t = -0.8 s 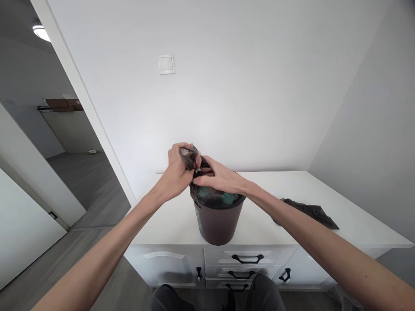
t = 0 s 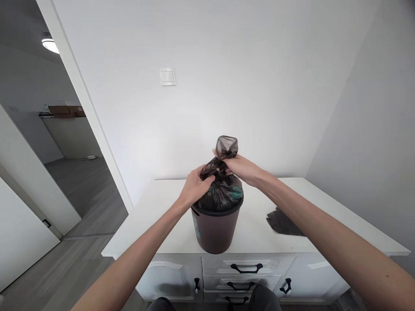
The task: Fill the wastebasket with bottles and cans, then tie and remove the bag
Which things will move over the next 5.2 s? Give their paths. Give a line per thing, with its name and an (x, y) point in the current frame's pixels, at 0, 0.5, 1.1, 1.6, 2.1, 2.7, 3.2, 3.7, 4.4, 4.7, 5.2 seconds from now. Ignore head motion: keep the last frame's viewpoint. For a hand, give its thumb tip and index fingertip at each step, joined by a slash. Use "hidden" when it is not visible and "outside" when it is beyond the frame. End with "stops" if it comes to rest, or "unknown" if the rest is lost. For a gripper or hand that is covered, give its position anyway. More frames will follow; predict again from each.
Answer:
mauve plastic wastebasket: (217, 223) (217, 223) (217, 223) (217, 223) (217, 223) (217, 223) (217, 223) (215, 220) (217, 200) (215, 195) (209, 202)
black trash bag filled with bottles and cans: (220, 187) (218, 191) (216, 192) (216, 195) (215, 195) (215, 199) (215, 192) (269, 144) (282, 188) (277, 189) (277, 189)
empty black trash bag: (284, 223) (284, 223) (284, 223) (284, 223) (284, 223) (284, 223) (284, 223) (284, 223) (284, 223) (284, 223) (305, 230)
left hand: (214, 178)/(217, 175) (213, 174)/(216, 174) (209, 163)/(205, 172) (216, 158)/(216, 181) (201, 160)/(201, 170) (199, 154)/(201, 167) (196, 167)/(196, 162) (221, 228)/(216, 215) (224, 204)/(218, 198) (222, 198)/(216, 190) (201, 234)/(201, 223)
right hand: (209, 160)/(219, 165) (227, 176)/(221, 171) (226, 173)/(221, 171) (225, 172)/(220, 173) (232, 186)/(226, 192) (243, 195)/(245, 200) (209, 177)/(214, 180) (291, 127)/(296, 130) (268, 194)/(269, 194) (263, 211)/(268, 197) (267, 236)/(273, 225)

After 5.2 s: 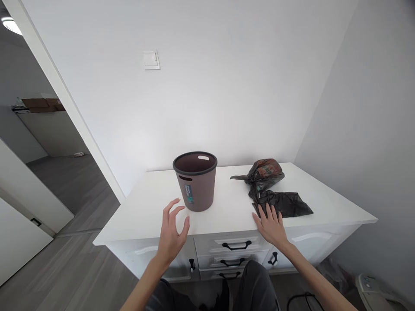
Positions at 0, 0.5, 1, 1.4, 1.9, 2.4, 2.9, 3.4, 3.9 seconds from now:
empty black trash bag: (282, 204) (253, 262) hidden hidden hidden hidden outside hidden hidden
left hand: (187, 217)/(187, 207) (186, 251)/(188, 247) (208, 274)/(203, 248) (185, 277)/(182, 256) (171, 243)/(165, 236) (153, 217)/(148, 213) (186, 260)/(181, 239) (212, 300)/(204, 281) (188, 284)/(176, 299)
right hand: (254, 217)/(260, 207) (242, 242)/(239, 228) (253, 264)/(243, 247) (249, 267)/(243, 250) (237, 283)/(228, 275) (261, 258)/(254, 250) (218, 231)/(209, 225) (226, 235)/(222, 230) (237, 266)/(235, 247)

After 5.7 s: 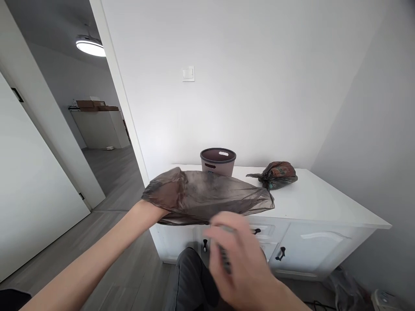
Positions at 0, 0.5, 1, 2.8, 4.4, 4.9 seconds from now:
empty black trash bag: hidden (181, 173) (184, 160) (228, 142) (214, 163) (215, 166)
right hand: (221, 232)/(212, 221) (197, 199)/(196, 179) (198, 167)/(192, 155) (224, 132)/(220, 133) unknown

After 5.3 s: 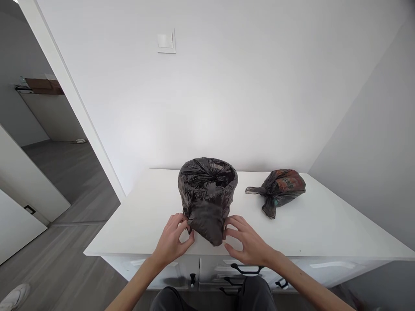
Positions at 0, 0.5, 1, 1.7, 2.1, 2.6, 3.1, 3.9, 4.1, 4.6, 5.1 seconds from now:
mauve plastic wastebasket: (207, 198) (207, 198) (207, 198) (207, 198) (206, 201) (243, 226) (330, 226) (346, 214) stops
black trash bag filled with bottles and cans: (283, 187) (283, 187) (283, 187) (283, 187) (283, 187) (283, 187) (283, 187) (282, 185) (281, 184) (257, 189) (217, 206)
empty black trash bag: (207, 195) (204, 198) (206, 196) (207, 200) (199, 209) (239, 234) (331, 230) (346, 215) stops
left hand: (191, 230)/(190, 232) (174, 226)/(174, 215) (163, 222)/(167, 216) (164, 222)/(167, 222) (162, 221)/(165, 222) (162, 222)/(165, 223) (166, 223)/(166, 223) (169, 224)/(168, 225) (171, 223)/(169, 226) (172, 222)/(170, 225) (187, 233)/(199, 220)
right hand: (227, 243)/(224, 238) (219, 187)/(210, 184) (187, 191)/(189, 186) (188, 277)/(185, 256) (210, 209)/(207, 199) (275, 245)/(270, 238) (377, 234)/(361, 218) (268, 218)/(263, 208) (263, 208)/(263, 201) (244, 214)/(241, 210) (220, 239)/(210, 233)

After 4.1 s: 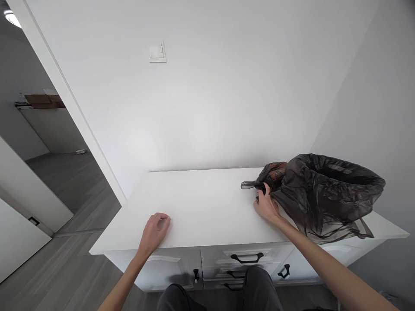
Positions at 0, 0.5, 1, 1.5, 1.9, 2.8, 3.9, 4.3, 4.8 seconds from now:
black trash bag filled with bottles and cans: (273, 176) (251, 183) (212, 198) (211, 197) (213, 201) (219, 206) (215, 221) stops
left hand: (170, 218)/(169, 222) (171, 218)/(170, 221) (186, 227)/(196, 214) (206, 223)/(206, 215) (207, 223)/(205, 214) (200, 222)/(206, 217) (149, 222)/(146, 227) (202, 254)/(210, 241) (209, 235)/(201, 240)
right hand: (258, 200)/(258, 194) (240, 207)/(237, 204) (215, 229)/(206, 224) (221, 224)/(213, 214) (221, 233)/(215, 222) (226, 231)/(222, 227) (241, 264)/(230, 258) (258, 220)/(255, 206) (256, 212)/(255, 204)

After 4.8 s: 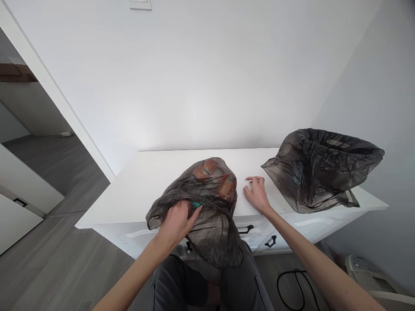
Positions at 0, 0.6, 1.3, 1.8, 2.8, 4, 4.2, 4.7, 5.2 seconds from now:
black trash bag filled with bottles and cans: (204, 197) (203, 205) (196, 206) (197, 192) (197, 194) stops
clear water bottle with teal cap: (198, 200) (178, 199) (165, 207) (162, 194) (109, 177) (124, 174) stops
orange soda can: hidden hidden (189, 186) (189, 186) (189, 186) (189, 186) (189, 186) (189, 187) (163, 207)
left hand: (198, 208)/(190, 213) (181, 216)/(182, 219) (161, 221)/(154, 228) (164, 202)/(163, 194) (99, 158)/(100, 160) (175, 212)/(180, 203) (184, 197)/(189, 195) (182, 199)/(183, 192) (160, 218)/(152, 203)
right hand: (246, 187)/(246, 180) (247, 188)/(246, 182) (226, 185)/(227, 178) (229, 178)/(228, 185) (231, 178)/(230, 185) stops

